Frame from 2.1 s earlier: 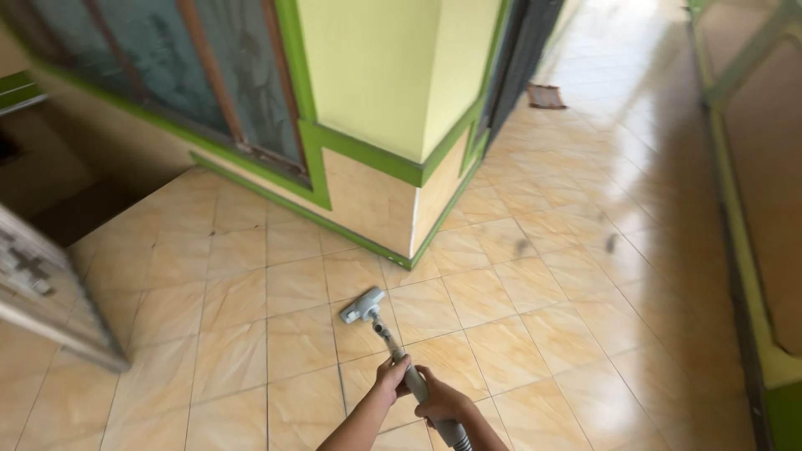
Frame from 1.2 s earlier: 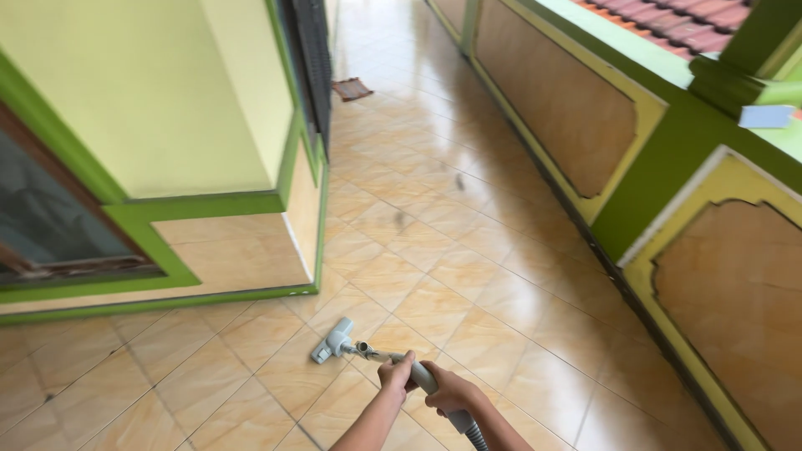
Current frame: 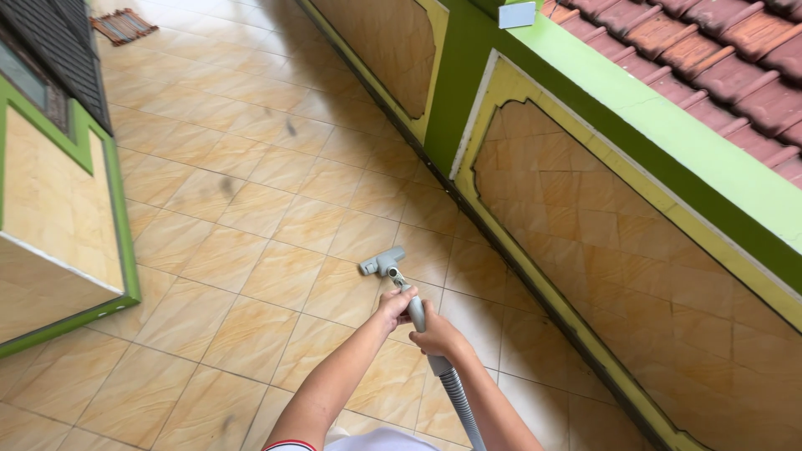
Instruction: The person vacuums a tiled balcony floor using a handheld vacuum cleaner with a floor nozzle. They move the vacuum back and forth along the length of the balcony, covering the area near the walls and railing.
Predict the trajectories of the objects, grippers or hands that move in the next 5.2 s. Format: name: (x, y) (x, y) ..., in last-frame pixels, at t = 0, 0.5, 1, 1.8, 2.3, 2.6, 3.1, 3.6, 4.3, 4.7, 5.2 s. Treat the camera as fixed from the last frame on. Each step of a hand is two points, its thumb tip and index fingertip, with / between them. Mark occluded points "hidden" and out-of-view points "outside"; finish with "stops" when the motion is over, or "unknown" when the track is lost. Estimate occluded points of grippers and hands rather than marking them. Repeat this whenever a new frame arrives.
grey vacuum wand with floor nozzle and hose: (407, 291) (393, 268) (417, 228) (442, 212) (487, 208) (493, 206) (490, 205) (491, 207) (491, 211) (481, 214) (481, 225)
left hand: (421, 286)/(404, 288) (409, 264)/(391, 268) (430, 226)/(420, 232) (454, 211)/(434, 219) (498, 210)/(475, 218) (504, 208)/(478, 216) (500, 208)/(473, 215) (498, 214)/(479, 216) (495, 220)/(487, 222) (489, 218)/(464, 225) (492, 229)/(469, 234)
right hand: (408, 336)/(418, 304) (397, 311)/(402, 277) (422, 253)/(427, 231) (460, 239)/(458, 216) (514, 232)/(508, 212) (518, 231)/(511, 211) (515, 233)/(508, 212) (521, 235)/(511, 212) (517, 239)/(509, 217) (505, 242)/(499, 219) (496, 255)/(498, 232)

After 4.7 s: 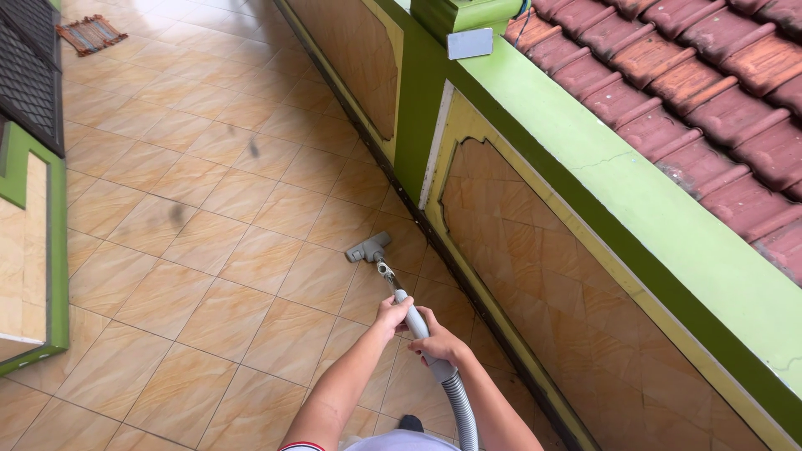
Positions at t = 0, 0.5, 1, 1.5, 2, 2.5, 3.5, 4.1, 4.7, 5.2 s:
grey vacuum wand with floor nozzle and hose: (401, 296) (397, 312) (400, 345) (427, 406) outside outside outside outside outside outside
left hand: (416, 295)/(395, 296) (415, 312)/(397, 308) (418, 350)/(404, 339) (445, 415)/(428, 393) outside outside outside outside outside outside
right hand: (409, 348)/(413, 310) (395, 366)/(406, 330) (382, 406)/(406, 370) outside/(431, 439) outside outside outside outside outside outside

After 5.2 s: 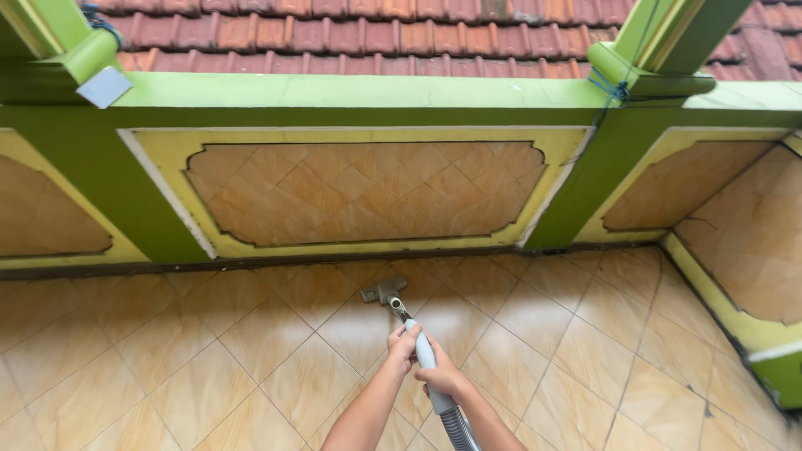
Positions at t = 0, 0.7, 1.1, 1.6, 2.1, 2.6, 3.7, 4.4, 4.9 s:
grey vacuum wand with floor nozzle and hose: (411, 324) (461, 324) (494, 316) (549, 307) (612, 315) (680, 336) outside outside outside
left hand: (421, 325)/(407, 323) (473, 327)/(460, 322) (503, 317)/(482, 312) (557, 307)/(528, 305) (623, 319)/(589, 311) (693, 346)/(655, 331) outside outside outside
right hand: (419, 375)/(422, 335) (466, 372)/(475, 338) (518, 362)/(512, 327) (568, 351)/(570, 317) (628, 357)/(636, 330) (683, 373)/(704, 355) outside outside outside

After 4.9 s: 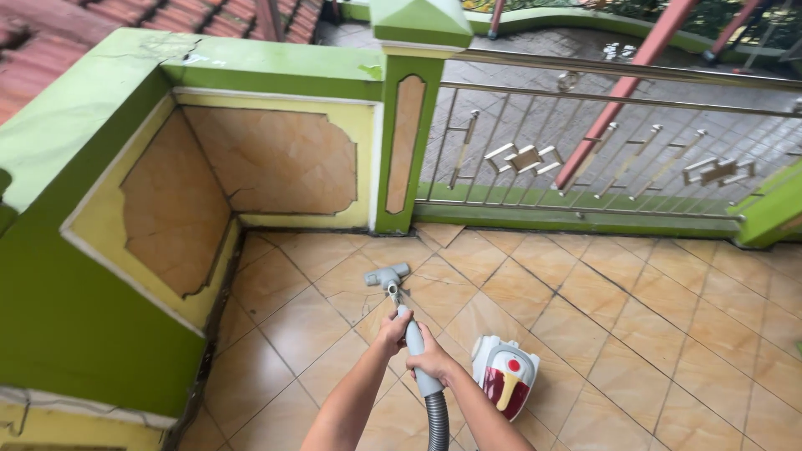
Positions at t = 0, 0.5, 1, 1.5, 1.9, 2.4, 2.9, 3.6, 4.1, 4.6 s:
grey vacuum wand with floor nozzle and hose: (403, 311) (349, 299) (311, 307) (258, 357) (232, 437) outside outside outside outside outside
left hand: (413, 309)/(402, 306) (359, 296)/(348, 298) (321, 300)/(311, 308) (264, 340)/(256, 361) (235, 418)/(233, 441) outside outside outside outside outside
right hand: (409, 364)/(407, 323) (362, 343)/(358, 305) (343, 340)/(323, 310) (307, 378)/(272, 351) (291, 449)/(246, 433) outside outside outside outside outside

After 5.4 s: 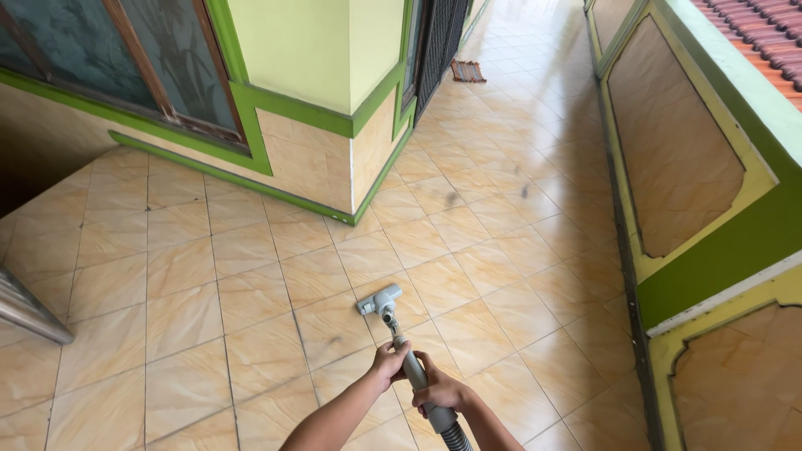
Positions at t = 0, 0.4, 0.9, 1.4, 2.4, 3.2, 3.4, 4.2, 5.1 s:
grey vacuum wand with floor nozzle and hose: (400, 341) (376, 335) (366, 336) (378, 323) (421, 296) (454, 292) (478, 300) (470, 297) (387, 278)
left hand: (411, 338)/(405, 342) (389, 335)/(379, 334) (380, 333)/(375, 335) (390, 322)/(386, 321) (430, 298)/(425, 296) (466, 299)/(454, 293) (491, 307)/(485, 308) (478, 301)/(475, 301) (399, 277)/(396, 281)
right hand: (413, 402)/(407, 355) (384, 395)/(383, 348) (370, 390)/(376, 345) (383, 370)/(387, 332) (426, 333)/(431, 303) (455, 330)/(464, 305) (477, 336)/(489, 315) (462, 334)/(475, 305) (404, 319)/(401, 283)

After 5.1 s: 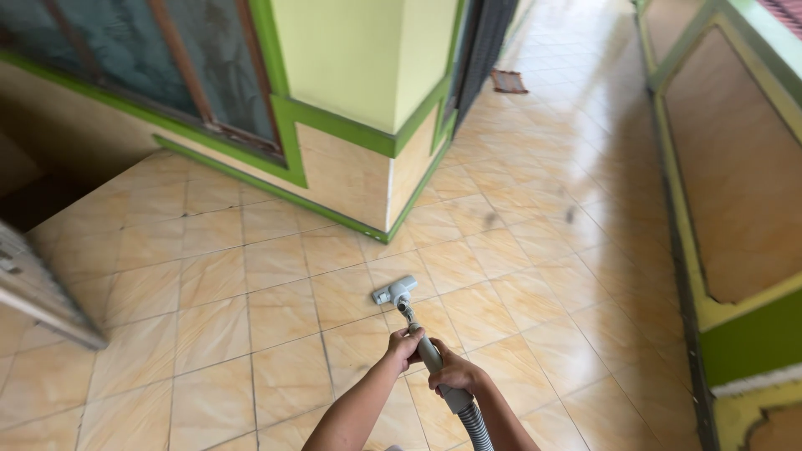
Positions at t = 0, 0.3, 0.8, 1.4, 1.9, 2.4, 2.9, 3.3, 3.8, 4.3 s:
grey vacuum wand with floor nozzle and hose: (414, 328) (380, 336) (337, 351) (332, 331) (361, 318) (423, 330) (524, 381) outside outside outside
left hand: (426, 326)/(422, 327) (392, 330)/(388, 331) (351, 342)/(345, 344) (351, 326)/(340, 326) (379, 318)/(366, 317) (441, 335)/(425, 328) (539, 392)/(523, 376) outside outside outside
right hand: (431, 386)/(429, 338) (406, 392)/(394, 344) (370, 406)/(349, 364) (354, 377)/(346, 341) (372, 362)/(380, 326) (423, 377)/(436, 344) (515, 433)/(538, 404) outside outside outside

